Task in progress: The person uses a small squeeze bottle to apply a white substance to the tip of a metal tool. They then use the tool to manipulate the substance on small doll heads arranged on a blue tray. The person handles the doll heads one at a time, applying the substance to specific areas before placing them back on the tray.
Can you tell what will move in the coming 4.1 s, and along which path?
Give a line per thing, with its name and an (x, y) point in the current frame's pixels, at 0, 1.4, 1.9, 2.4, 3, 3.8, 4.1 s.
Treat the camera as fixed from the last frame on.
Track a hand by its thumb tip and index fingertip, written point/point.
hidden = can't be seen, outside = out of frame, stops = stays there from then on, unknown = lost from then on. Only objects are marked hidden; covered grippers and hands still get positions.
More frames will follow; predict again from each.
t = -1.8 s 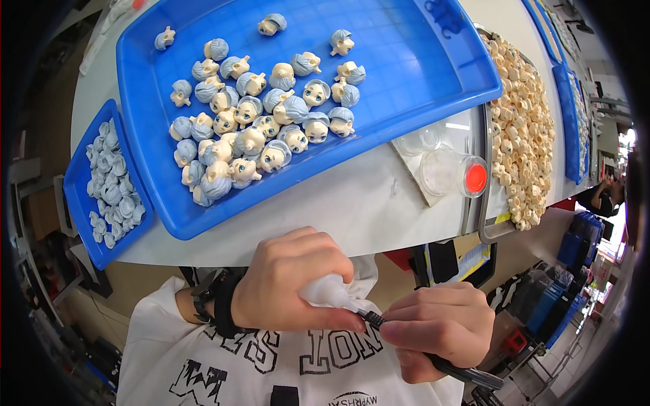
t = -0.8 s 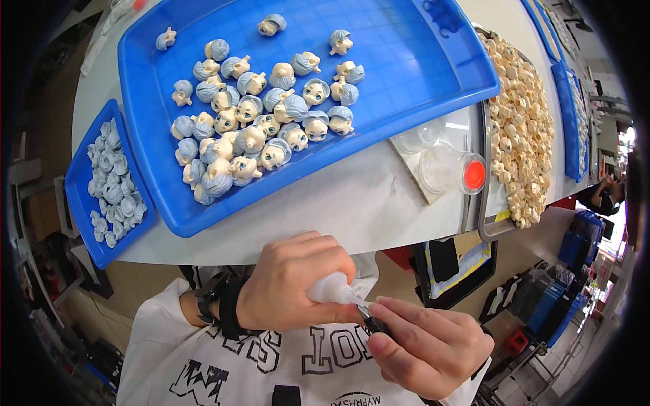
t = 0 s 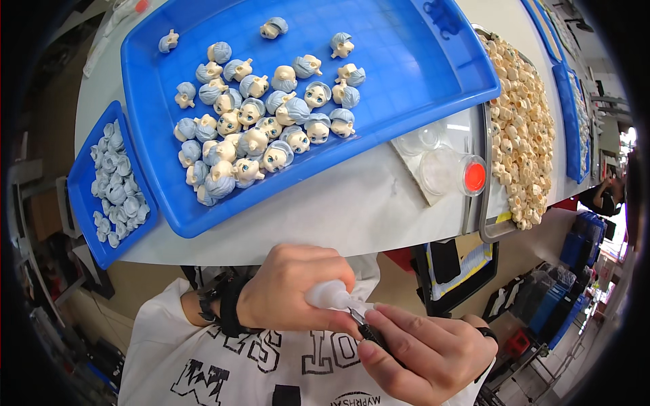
small white squeeze bottle: (330, 296) (331, 317) (334, 315) (340, 307) (338, 308) (334, 323) (333, 317)
black-handled metal blade tool: (386, 350) (410, 366) (410, 365) (416, 362) (399, 367) (400, 368) (406, 366)
left hand: (358, 337)/(340, 291) (358, 357)/(351, 305) (361, 357)/(348, 294) (373, 347)/(364, 278) (368, 343)/(355, 281) (359, 359)/(347, 307) (356, 356)/(345, 309)
right hand: (370, 347)/(372, 337) (399, 394)/(376, 378) (406, 400)/(366, 375) (383, 362)/(388, 353) (390, 401)/(389, 362) (372, 367)/(382, 358) (376, 357)/(374, 350)

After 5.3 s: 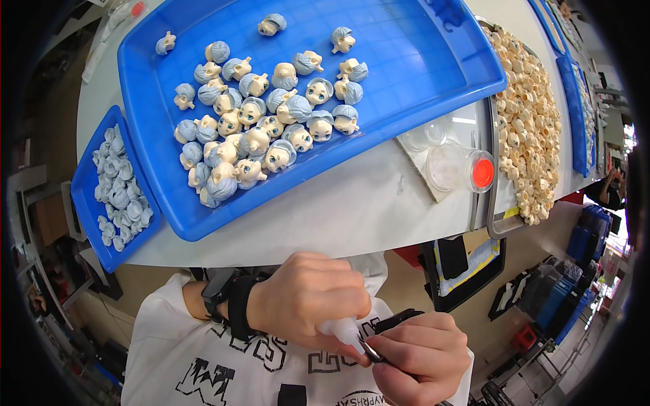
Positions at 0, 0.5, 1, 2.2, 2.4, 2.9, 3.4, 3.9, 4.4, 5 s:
small white squeeze bottle: (342, 328) (343, 324) (345, 333) (349, 316) (346, 312) (351, 314) (360, 325) (365, 340) (369, 347) (367, 336)
black-handled metal blade tool: (404, 376) (404, 375) (400, 377) (412, 369) (434, 359) (441, 355) (426, 364) (431, 375) (440, 380) (435, 373)
left hand: (365, 352)/(350, 317) (371, 354)/(356, 298) (363, 359)/(349, 314) (378, 341)/(359, 291) (377, 342)/(356, 289) (384, 337)/(361, 284) (381, 347)/(361, 299) (382, 362)/(372, 319) (386, 370)/(382, 325) (390, 355)/(375, 308)
right hand: (364, 362)/(383, 368) (370, 353)/(389, 366) (362, 358)/(380, 371) outside outside/(488, 399) (517, 404)/(470, 393) outside/(445, 404) outside/(456, 403) stops

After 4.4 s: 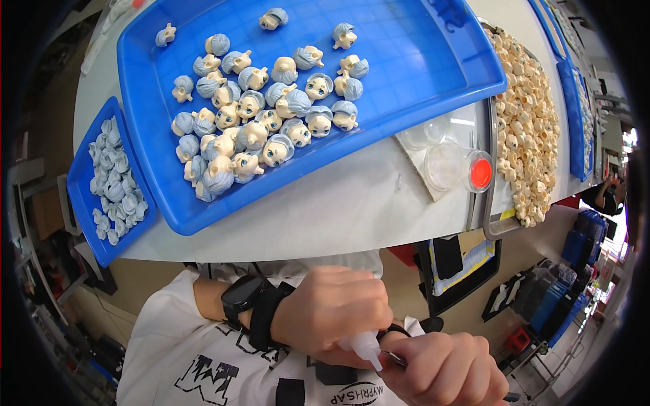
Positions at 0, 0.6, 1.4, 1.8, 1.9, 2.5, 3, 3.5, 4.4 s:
small white squeeze bottle: (364, 344) (361, 333) (361, 339) (365, 342) (362, 340) (361, 333) (352, 331) stops
black-handled metal blade tool: (435, 378) (430, 370) (448, 360) (437, 374) (435, 375) (447, 356) (451, 339) (429, 370) (427, 374)
left hand: (381, 367)/(376, 322) (385, 352)/(370, 305) (378, 358)/(367, 319) (385, 363)/(374, 318) (384, 361)/(373, 314) (379, 353)/(366, 311) (373, 353)/(365, 312) (378, 353)/(365, 304) (380, 356)/(365, 309)
right hand: outside/(459, 405) outside/(456, 404) (524, 390)/(469, 382) outside/(455, 402) outside/(457, 403) (522, 380)/(462, 377) (527, 346)/(466, 358) outside/(441, 397) outside/(435, 404)

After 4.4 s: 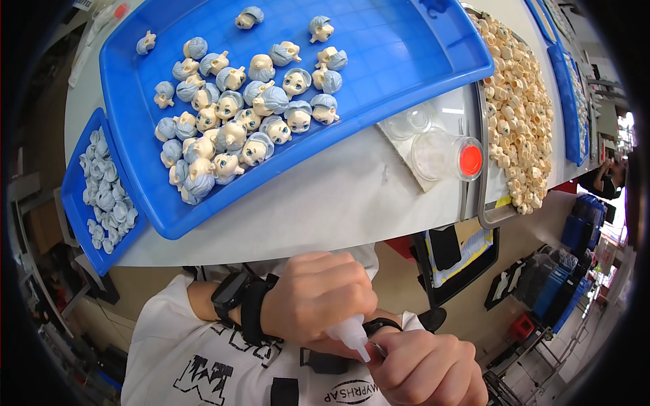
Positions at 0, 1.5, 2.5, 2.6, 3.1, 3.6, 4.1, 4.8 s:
small white squeeze bottle: (349, 331) (352, 339) (356, 339) (356, 342) (352, 341) (360, 333) (359, 340) (355, 347)
black-handled metal blade tool: (425, 376) (436, 369) (428, 375) (429, 377) (442, 364) (441, 368) (449, 351) (443, 363)
left hand: (376, 357)/(360, 309) (366, 364)/(359, 321) (376, 357)/(360, 313) (373, 363)/(358, 321) (370, 366)/(364, 327) (378, 355)/(367, 307) (372, 358)/(359, 319) (369, 367)/(367, 332)
right hand: outside outside/(445, 391) outside/(439, 399) outside/(441, 398) (509, 392)/(454, 385) (504, 399)/(448, 390) (515, 368)/(463, 367) (508, 388)/(456, 381)

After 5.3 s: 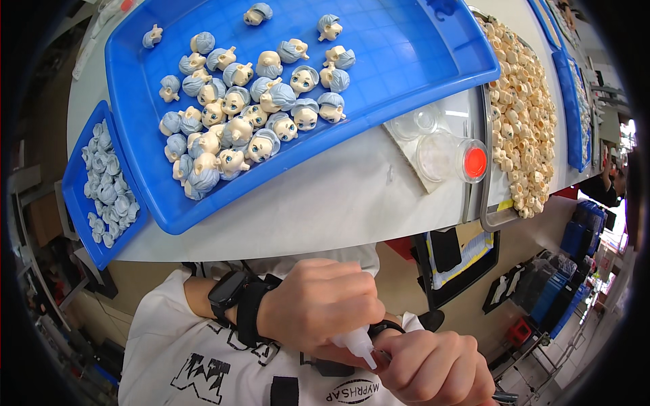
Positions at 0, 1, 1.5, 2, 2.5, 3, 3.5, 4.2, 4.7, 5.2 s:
black-handled metal blade tool: (435, 376) (420, 381) (449, 346) (449, 341) (425, 371) (448, 340) (431, 371) (418, 379) (396, 375) (385, 375)
left hand: (376, 360)/(367, 317) (380, 357)/(369, 310) (378, 341)/(358, 312) (375, 343)/(358, 312) (378, 347)/(365, 307) (368, 343)/(363, 311) (369, 347)/(362, 308) (375, 362)/(362, 304) (382, 342)/(363, 299) (381, 331)/(361, 302)
right hand: outside/(448, 398) outside (515, 357)/(465, 362) (521, 346)/(465, 359) outside/(435, 397) (517, 349)/(463, 356) outside/(440, 391) outside outside outside

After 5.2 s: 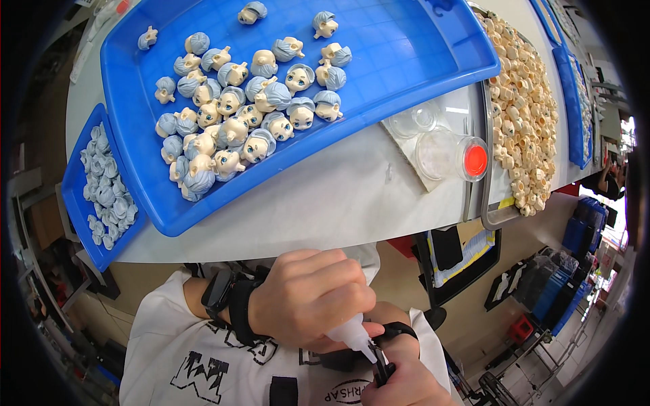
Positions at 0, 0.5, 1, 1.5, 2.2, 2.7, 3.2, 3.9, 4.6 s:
small white squeeze bottle: (350, 331) (349, 335) (347, 338) (348, 340) (346, 323) (342, 314) (348, 320) stops
black-handled metal blade tool: (385, 376) (382, 377) (379, 381) (379, 383) (414, 371) (433, 350) (404, 372) (393, 372) (414, 362)
left hand: (381, 331)/(360, 302) (379, 333)/(360, 307) (377, 336)/(360, 311) (376, 338)/(362, 315) (384, 305)/(364, 293) (380, 292)/(361, 283) (385, 306)/(364, 291) (380, 309)/(360, 294) (381, 310)/(353, 298)
right hand: outside outside outside outside outside (513, 388)/(460, 381) outside outside outside/(434, 397)

